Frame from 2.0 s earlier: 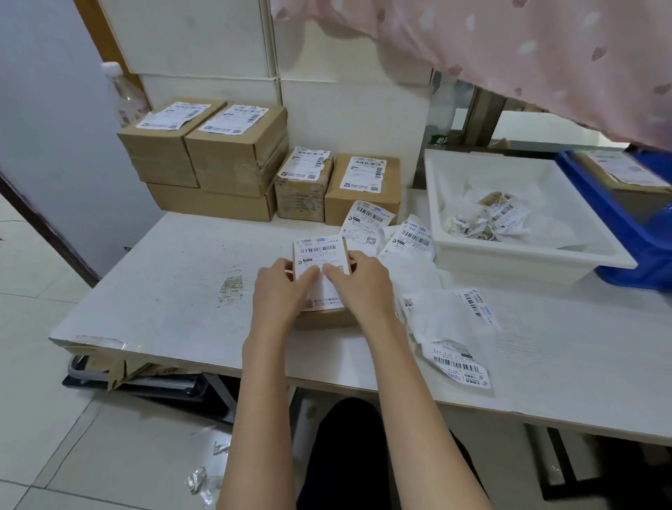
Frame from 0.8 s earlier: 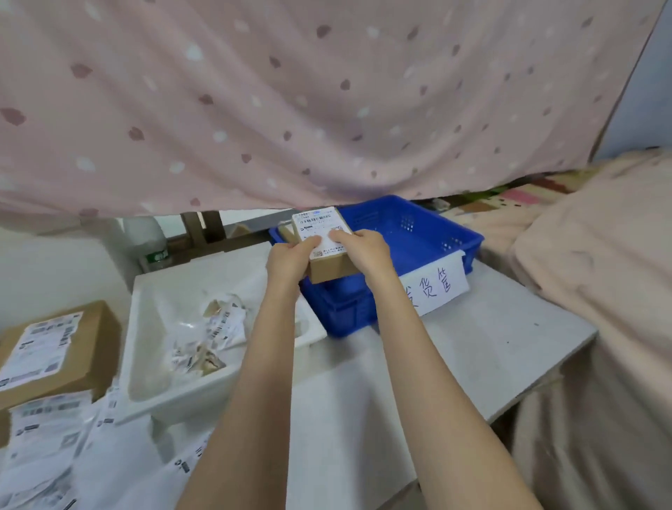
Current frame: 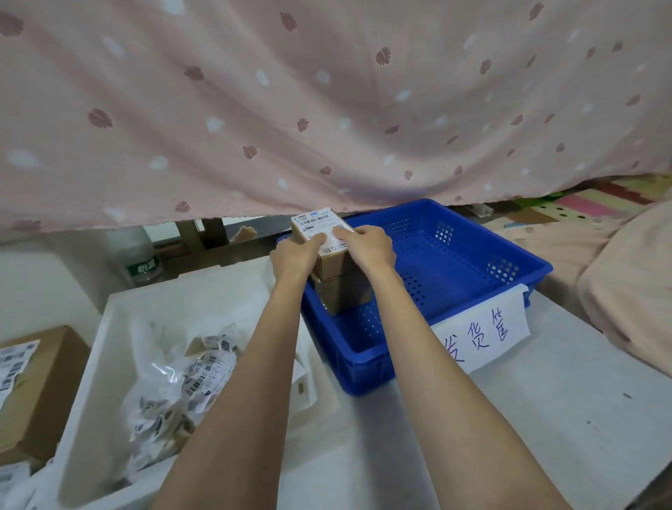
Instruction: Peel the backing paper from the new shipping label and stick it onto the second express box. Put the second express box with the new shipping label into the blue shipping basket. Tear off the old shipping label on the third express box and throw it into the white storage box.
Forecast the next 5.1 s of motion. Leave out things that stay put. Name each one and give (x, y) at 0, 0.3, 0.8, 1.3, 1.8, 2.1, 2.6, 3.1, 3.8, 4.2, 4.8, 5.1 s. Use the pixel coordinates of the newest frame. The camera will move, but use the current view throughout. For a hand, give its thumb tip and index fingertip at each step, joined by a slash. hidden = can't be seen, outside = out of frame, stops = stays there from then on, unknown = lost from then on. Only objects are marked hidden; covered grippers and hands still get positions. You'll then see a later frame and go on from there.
wide flat cardboard box: (34, 394) (34, 394) (34, 394) (11, 391) outside outside outside outside outside outside outside outside
old white shipping label: (13, 368) (13, 368) (13, 368) outside outside outside outside outside outside outside outside outside
left hand: (320, 230)/(306, 240) (291, 222)/(271, 241) outside outside outside outside outside outside outside outside outside outside
right hand: (332, 225)/(338, 242) (328, 206)/(350, 202) outside/(71, 340) outside outside outside outside outside outside outside outside outside

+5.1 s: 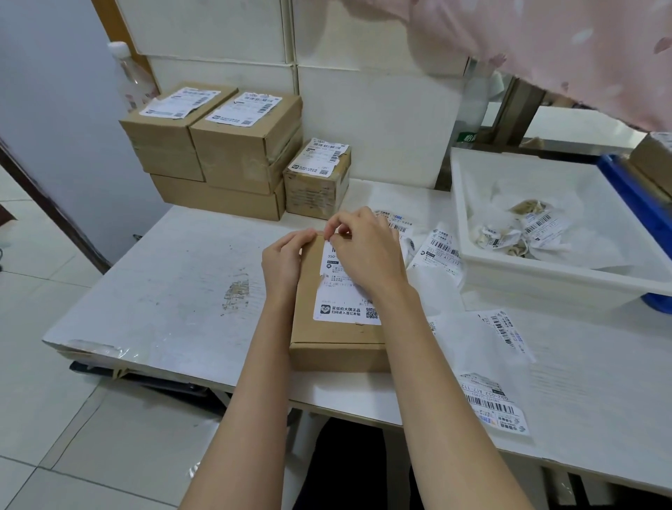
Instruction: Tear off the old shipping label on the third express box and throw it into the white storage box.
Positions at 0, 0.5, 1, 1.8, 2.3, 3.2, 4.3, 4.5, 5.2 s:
right hand: (335, 231)/(324, 233) (338, 236)/(327, 236) (331, 238)/(326, 237) (342, 239)/(334, 242) (339, 238)/(335, 248) (372, 238)/(356, 226) (359, 245)/(350, 239) (359, 240)/(353, 241) (362, 251)/(354, 227)

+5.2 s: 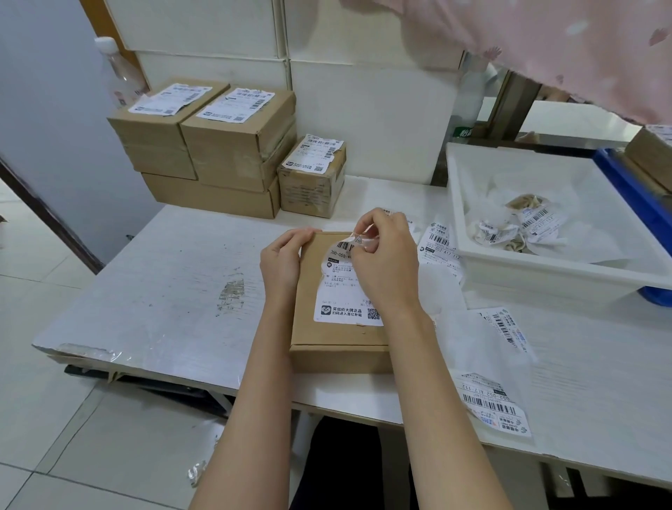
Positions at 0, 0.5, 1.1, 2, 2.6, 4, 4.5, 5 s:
right hand: (358, 249)/(350, 224) (376, 242)/(363, 234) (373, 243)/(362, 232) (385, 245)/(369, 237) (372, 231)/(363, 234) (392, 244)/(392, 211) (379, 235)/(377, 217) (383, 242)/(381, 247)

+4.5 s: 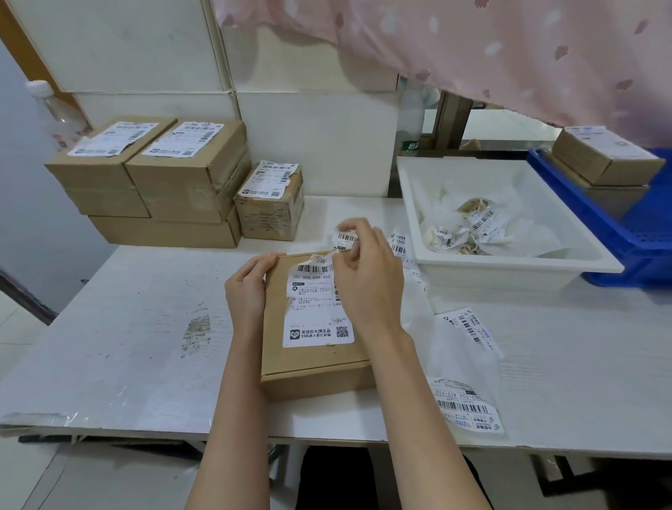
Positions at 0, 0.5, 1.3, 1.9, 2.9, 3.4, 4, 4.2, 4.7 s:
right hand: (339, 254)/(336, 236) (344, 260)/(343, 264) (335, 256)/(338, 256) (325, 255)/(345, 249) (322, 265)/(336, 270) (328, 277)/(327, 248) (336, 271)/(315, 239) (321, 276)/(312, 241) (334, 272)/(315, 259)

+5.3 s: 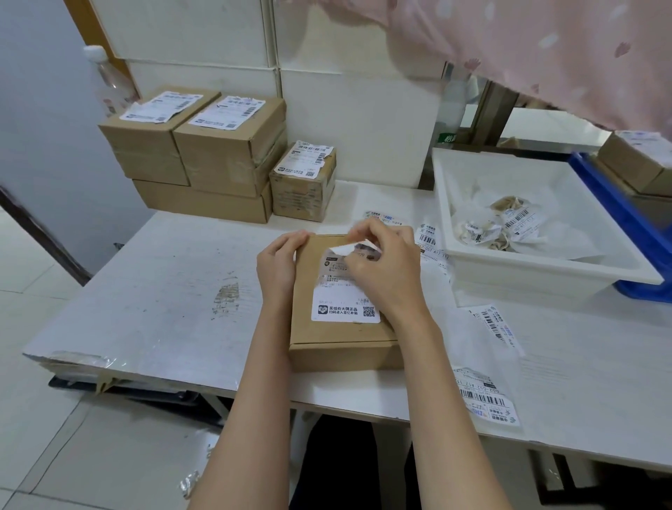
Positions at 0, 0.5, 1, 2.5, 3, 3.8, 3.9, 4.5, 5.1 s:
old white shipping label: (340, 286) (336, 276) (342, 278) (347, 263) stops
right hand: (351, 257)/(344, 237) (321, 277)/(306, 281) (336, 257)/(328, 247) (321, 296)/(345, 304) (318, 304)/(342, 304) (335, 296)/(347, 297) (335, 291)/(350, 294) (334, 283)/(352, 292) (354, 296)/(363, 299)

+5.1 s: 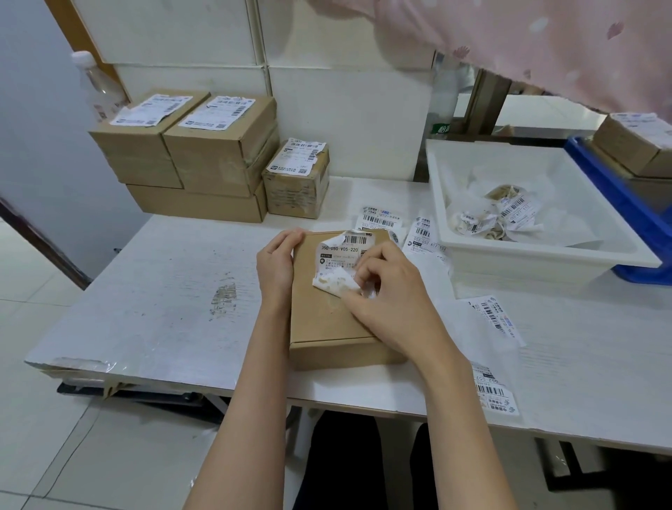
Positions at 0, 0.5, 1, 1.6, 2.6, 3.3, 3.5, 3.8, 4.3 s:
right hand: (350, 291)/(359, 295) (356, 280)/(356, 277) (364, 269)/(353, 254) (374, 274)/(351, 254) (362, 261)/(361, 233) (343, 252)/(347, 254) (343, 264)/(356, 226) (305, 309)/(329, 288) (347, 255)/(355, 274)

